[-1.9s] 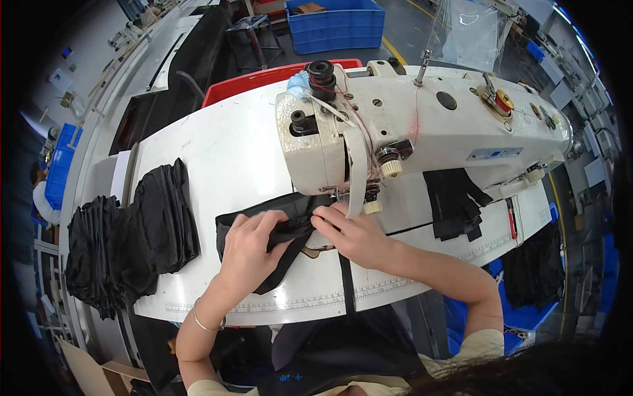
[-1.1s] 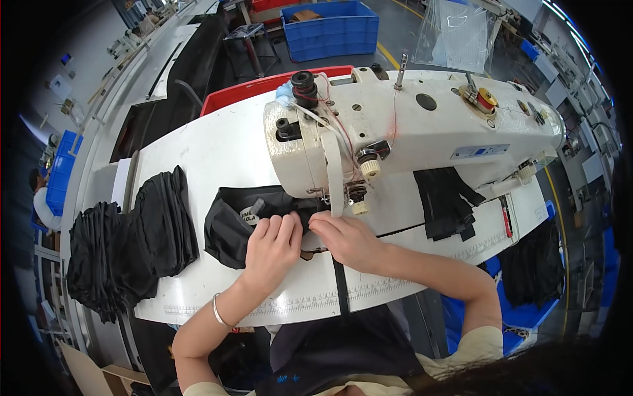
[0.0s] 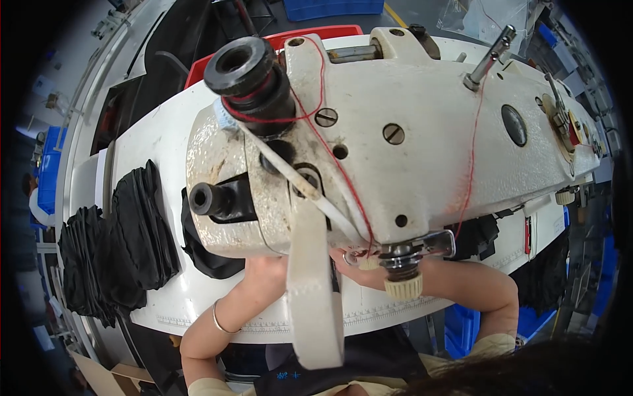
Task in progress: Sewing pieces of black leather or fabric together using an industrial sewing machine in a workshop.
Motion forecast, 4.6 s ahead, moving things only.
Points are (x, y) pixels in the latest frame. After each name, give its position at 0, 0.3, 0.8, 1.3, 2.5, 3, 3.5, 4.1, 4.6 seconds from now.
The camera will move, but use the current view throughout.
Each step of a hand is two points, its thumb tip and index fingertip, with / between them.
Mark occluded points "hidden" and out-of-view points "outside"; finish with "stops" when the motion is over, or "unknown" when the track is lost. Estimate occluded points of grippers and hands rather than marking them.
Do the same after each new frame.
black fabric pouch lining: (208, 257) (209, 264) (217, 273) (220, 272) (214, 268) (216, 263) (211, 251) (211, 242) (215, 229)
black binding strip: (336, 279) (330, 279) (328, 283) (330, 282) hidden hidden hidden (324, 294) (324, 289)
left hand: (298, 257)/(302, 237) (295, 264)/(300, 245) (299, 256)/(311, 236) (299, 252)/(310, 233) (303, 265)/(311, 241) (299, 259)/(312, 237) (300, 249)/(310, 233) (303, 252)/(316, 236) (309, 240)/(317, 226)
right hand: (342, 266)/(344, 262) (344, 269)/(345, 265) (346, 268)/(349, 263) (351, 273)/(353, 268) (346, 271)/(342, 265) (344, 274)/(344, 265) (346, 264)/(336, 255) (348, 265)/(333, 255) (343, 260)/(330, 245)

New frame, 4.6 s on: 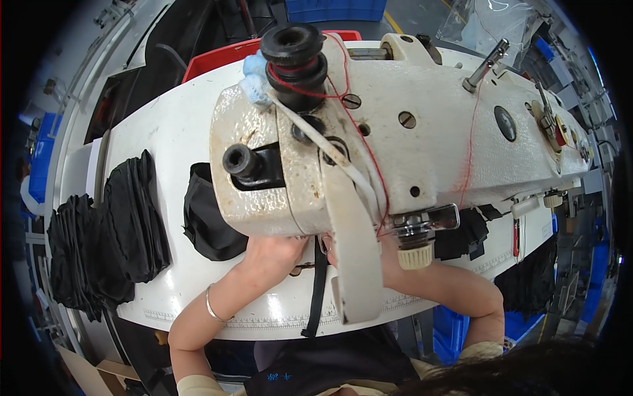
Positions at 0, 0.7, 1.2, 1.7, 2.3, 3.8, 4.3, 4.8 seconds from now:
black fabric pouch lining: (210, 222) (218, 226) (205, 246) (225, 269) (213, 236) (267, 267) (256, 274) hidden
black binding strip: (318, 287) (312, 295) hidden hidden (307, 301) (332, 281) (335, 294) hidden
left hand: (304, 237)/(312, 223) (296, 246)/(300, 233) (282, 252)/(289, 239) (300, 271)/(317, 250) (295, 244)/(299, 235) (319, 325)/(327, 310) (316, 327)/(329, 307) (303, 268)/(314, 257)
right hand: (336, 258)/(325, 242) (341, 261)/(328, 248) (344, 265)/(336, 255) (345, 280)/(332, 264) (341, 262)/(330, 247) (356, 323)/(347, 312) (359, 326)/(348, 314) (347, 281)/(331, 267)

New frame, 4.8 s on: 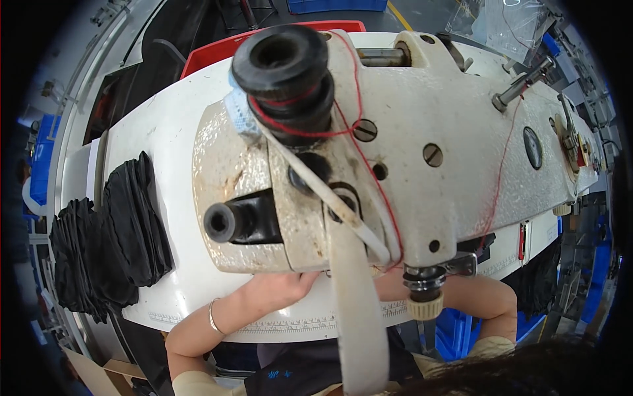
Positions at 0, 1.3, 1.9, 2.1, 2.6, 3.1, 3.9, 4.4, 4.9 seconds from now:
black fabric pouch lining: hidden hidden (247, 258) (239, 236) (222, 177) (279, 287) (464, 272) hidden hidden
left hand: (307, 269)/(319, 257) (307, 272)/(308, 253) (302, 278)/(315, 259) (298, 261)/(308, 244) (304, 231)/(311, 216) (329, 347)/(342, 339) (322, 302)/(338, 285) (324, 320)/(332, 308) (113, 307)/(103, 292)
right hand: (352, 282)/(336, 268) (356, 270)/(351, 259) (352, 245)/(353, 248) (358, 253)/(360, 249) (356, 245)/(356, 245) (309, 273)/(302, 275) (448, 298)/(458, 282) (477, 304)/(479, 306) (151, 280)/(131, 262)

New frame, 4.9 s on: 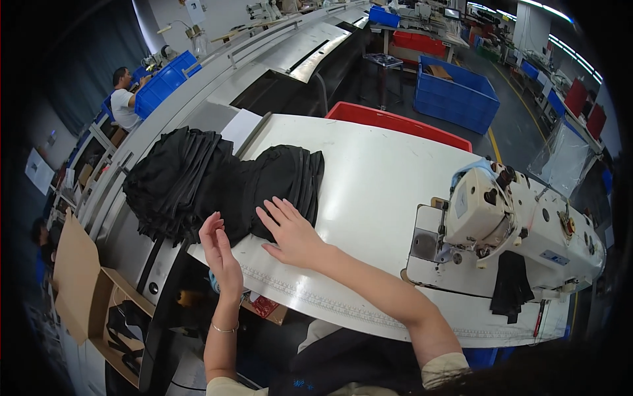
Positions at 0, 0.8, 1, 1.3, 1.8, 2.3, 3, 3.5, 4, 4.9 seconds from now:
black fabric pouch lining: (280, 186) (388, 179) (367, 274) (357, 259) (355, 264) (388, 280) (367, 266) (376, 270) (409, 260) (409, 260)
left hand: (220, 230)/(219, 213) (281, 197)/(282, 194) (355, 255)/(359, 250) (379, 287)/(377, 274) (368, 243)/(377, 230) (413, 231)/(421, 223) (398, 227)/(406, 217) (389, 220)/(396, 209) (463, 302)/(475, 293) (508, 306)/(505, 306)
right hand: (270, 238)/(266, 213) (358, 240)/(359, 226) (338, 330)/(340, 312) (303, 341)/(297, 317) (365, 281)/(362, 267) (401, 325)/(398, 300) (415, 308)/(415, 291) (437, 305)/(438, 298) (505, 236)/(508, 225) (508, 358)/(513, 334)

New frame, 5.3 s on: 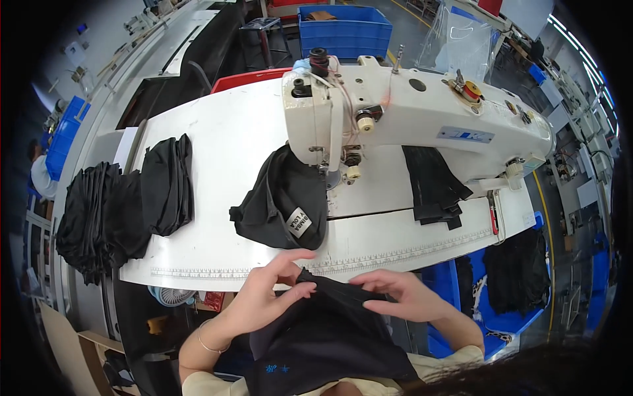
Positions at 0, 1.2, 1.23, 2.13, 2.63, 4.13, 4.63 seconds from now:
black fabric pouch lining: (283, 201) (283, 201) (283, 201) (268, 184) (240, 201) (240, 214) (242, 219)
black binding strip: (341, 294) (316, 310) (311, 315) (334, 249) hidden (322, 255) hidden
left hand: (315, 289)/(314, 276) (179, 294)/(181, 291) (195, 303)/(196, 301) (294, 232)/(299, 210) (303, 228)/(312, 214) (295, 235)/(313, 215) (296, 232)/(313, 215)
right hand: (364, 306)/(350, 274) (457, 282)/(442, 287) (432, 291)/(418, 294) (350, 260)/(331, 237) (348, 221)/(346, 214) (341, 241)/(326, 219) (341, 245)/(339, 236)

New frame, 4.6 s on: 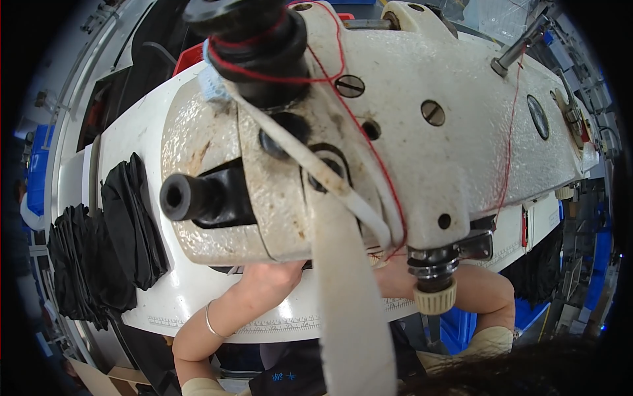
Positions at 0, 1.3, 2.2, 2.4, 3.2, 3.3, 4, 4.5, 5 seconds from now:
black fabric pouch lining: (224, 268) hidden (224, 232) (225, 254) (236, 273) (236, 275) (271, 266) (268, 270) (226, 222)
black binding strip: hidden (333, 290) (331, 295) (335, 318) hidden hidden (334, 278) (338, 274) (331, 267)
left hand: (294, 261)/(313, 240) (304, 252)/(315, 231) (297, 258)/(298, 245) (303, 267)/(317, 251) (305, 277)/(323, 258) (305, 275)/(321, 258) (306, 344)/(307, 339) (299, 327)/(300, 317) (177, 203)/(191, 202)
right hand: (351, 273)/(348, 265) (340, 261)/(330, 250) (345, 261)/(332, 248) (349, 263)/(336, 250) (357, 287)/(346, 271) (356, 286)/(346, 270) (345, 338)/(327, 333) (349, 340)/(336, 323) (358, 336)/(348, 321)

